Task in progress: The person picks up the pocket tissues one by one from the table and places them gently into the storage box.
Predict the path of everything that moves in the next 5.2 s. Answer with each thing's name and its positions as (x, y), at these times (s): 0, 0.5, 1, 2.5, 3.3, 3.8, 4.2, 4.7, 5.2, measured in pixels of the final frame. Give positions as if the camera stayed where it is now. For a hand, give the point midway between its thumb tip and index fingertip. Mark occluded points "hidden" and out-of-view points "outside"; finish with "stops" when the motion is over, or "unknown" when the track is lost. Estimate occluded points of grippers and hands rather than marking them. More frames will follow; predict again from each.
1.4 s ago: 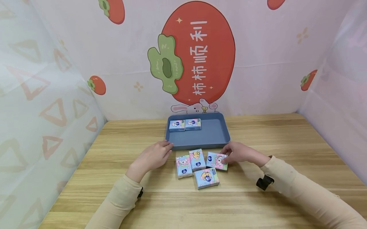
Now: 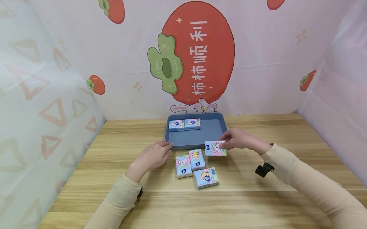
blue tissue pack with pink cartoon: (216, 148) (215, 141) (213, 135) (210, 123) stops
right hand: (217, 146) (216, 138) (214, 131) (211, 120) stops

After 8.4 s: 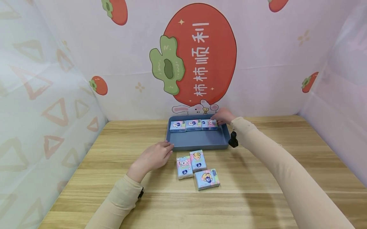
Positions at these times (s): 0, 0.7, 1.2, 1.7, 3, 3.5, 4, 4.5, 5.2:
right hand: (211, 118) (212, 119) (208, 127) (206, 136) (206, 164) (208, 176) (208, 178) stops

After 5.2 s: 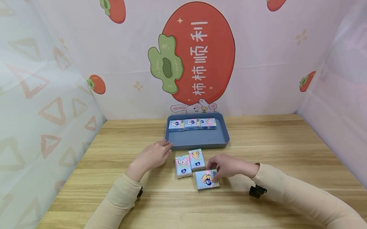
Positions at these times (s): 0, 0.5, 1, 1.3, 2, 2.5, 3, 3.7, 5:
blue tissue pack with yellow cartoon and central logo: (207, 179) (208, 178) (207, 172) (206, 166) (202, 152) (198, 145) (195, 138) (191, 134) (184, 133)
right hand: (208, 178) (209, 174) (209, 167) (207, 161) (205, 148) (200, 141) (197, 134) (193, 130) (185, 130)

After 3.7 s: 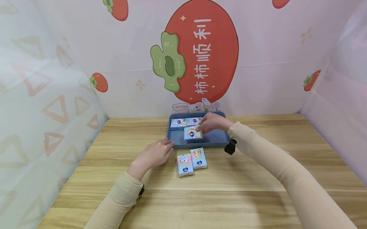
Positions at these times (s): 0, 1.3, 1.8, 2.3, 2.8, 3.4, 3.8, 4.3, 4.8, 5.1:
blue tissue pack with yellow cartoon and central logo: (193, 133) (186, 131) (184, 132) (182, 132) (180, 132) stops
right hand: (195, 129) (188, 129) (186, 128) (184, 128) stops

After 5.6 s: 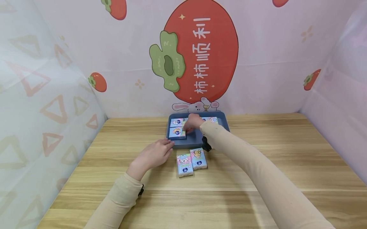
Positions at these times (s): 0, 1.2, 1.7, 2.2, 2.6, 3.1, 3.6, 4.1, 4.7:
right hand: (182, 129) (184, 127) (186, 128) (187, 135) (189, 145) (195, 153) (198, 158) (199, 162) (201, 164)

